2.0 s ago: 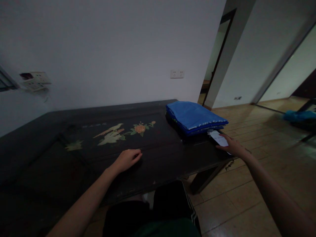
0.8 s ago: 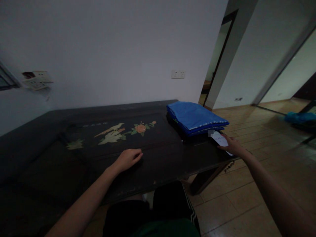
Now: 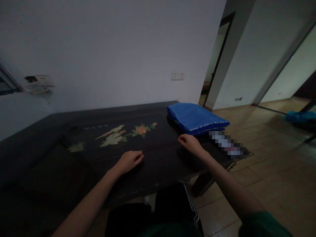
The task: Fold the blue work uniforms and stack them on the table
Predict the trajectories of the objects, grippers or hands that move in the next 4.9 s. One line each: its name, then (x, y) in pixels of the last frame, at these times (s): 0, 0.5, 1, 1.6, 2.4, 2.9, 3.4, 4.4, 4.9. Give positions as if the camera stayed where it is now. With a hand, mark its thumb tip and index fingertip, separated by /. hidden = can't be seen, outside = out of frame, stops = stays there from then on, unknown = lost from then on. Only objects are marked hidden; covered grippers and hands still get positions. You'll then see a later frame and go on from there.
light blue work jacket with reflective stripe: (197, 117) (197, 117) (197, 117) (197, 117) (197, 117) (192, 115) (190, 114) (155, 139) (129, 45)
left hand: (143, 156)/(140, 161) (143, 156)/(140, 161) (140, 154)/(140, 156) (140, 153)/(140, 155) (139, 154)/(141, 155) (139, 155)/(140, 156) (140, 154)/(140, 156) (123, 124)/(128, 127) unknown
right hand: (181, 139)/(180, 141) (161, 146)/(161, 147) (144, 153)/(145, 156) (144, 153)/(144, 155) (186, 110)/(185, 108) (202, 117)/(203, 118) (197, 108)/(200, 108) (162, 77)/(166, 81) unknown

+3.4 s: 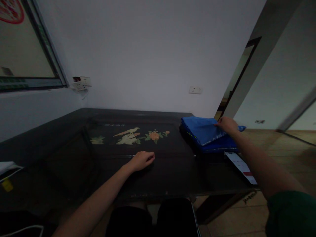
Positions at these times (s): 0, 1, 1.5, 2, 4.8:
light blue work jacket with reflective stripe: (207, 130) (177, 146) (169, 66) (163, 140) (86, 130)
left hand: (153, 159)/(153, 161) (147, 127)/(150, 131) outside (134, 85)/(135, 92) (103, 147)/(100, 142)
right hand: (215, 125)/(218, 125) (189, 93)/(192, 97) unknown

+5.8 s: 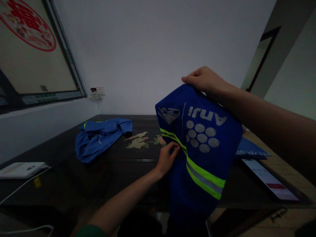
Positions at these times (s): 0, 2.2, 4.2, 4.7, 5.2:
dark blue work jacket with reflective stripe: (197, 148) (161, 167) hidden hidden (98, 136)
left hand: (179, 148)/(180, 147) (134, 123)/(132, 120) unknown

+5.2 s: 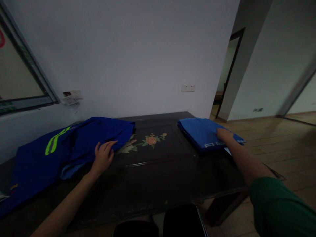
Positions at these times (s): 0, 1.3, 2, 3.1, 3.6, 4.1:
light blue work jacket with reflective stripe: hidden (158, 177) (162, 126) (160, 154) (162, 178) (146, 172)
left hand: (112, 152)/(117, 142) (158, 159)/(158, 162) (123, 85)/(120, 86) (132, 105)/(132, 101) (130, 195)/(130, 162) (132, 167)/(113, 149)

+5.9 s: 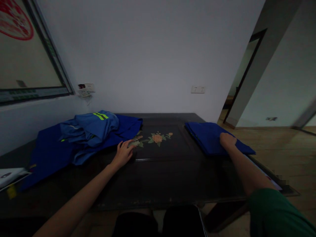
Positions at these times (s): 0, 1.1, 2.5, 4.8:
dark blue work jacket with reflective stripe: (215, 138) (185, 152) (160, 129) (71, 128)
left hand: (131, 150)/(136, 147) (141, 134)/(147, 125) (121, 71)/(124, 84) (92, 147)/(90, 140)
right hand: (224, 137)/(222, 138) (202, 91)/(202, 93) (193, 75)/(190, 80) unknown

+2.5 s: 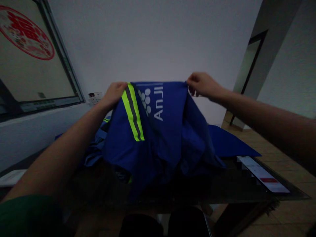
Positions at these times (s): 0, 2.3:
dark blue work jacket with reflective stripe: (160, 132) (84, 132)
left hand: (127, 82)/(129, 92) (100, 150)/(99, 143)

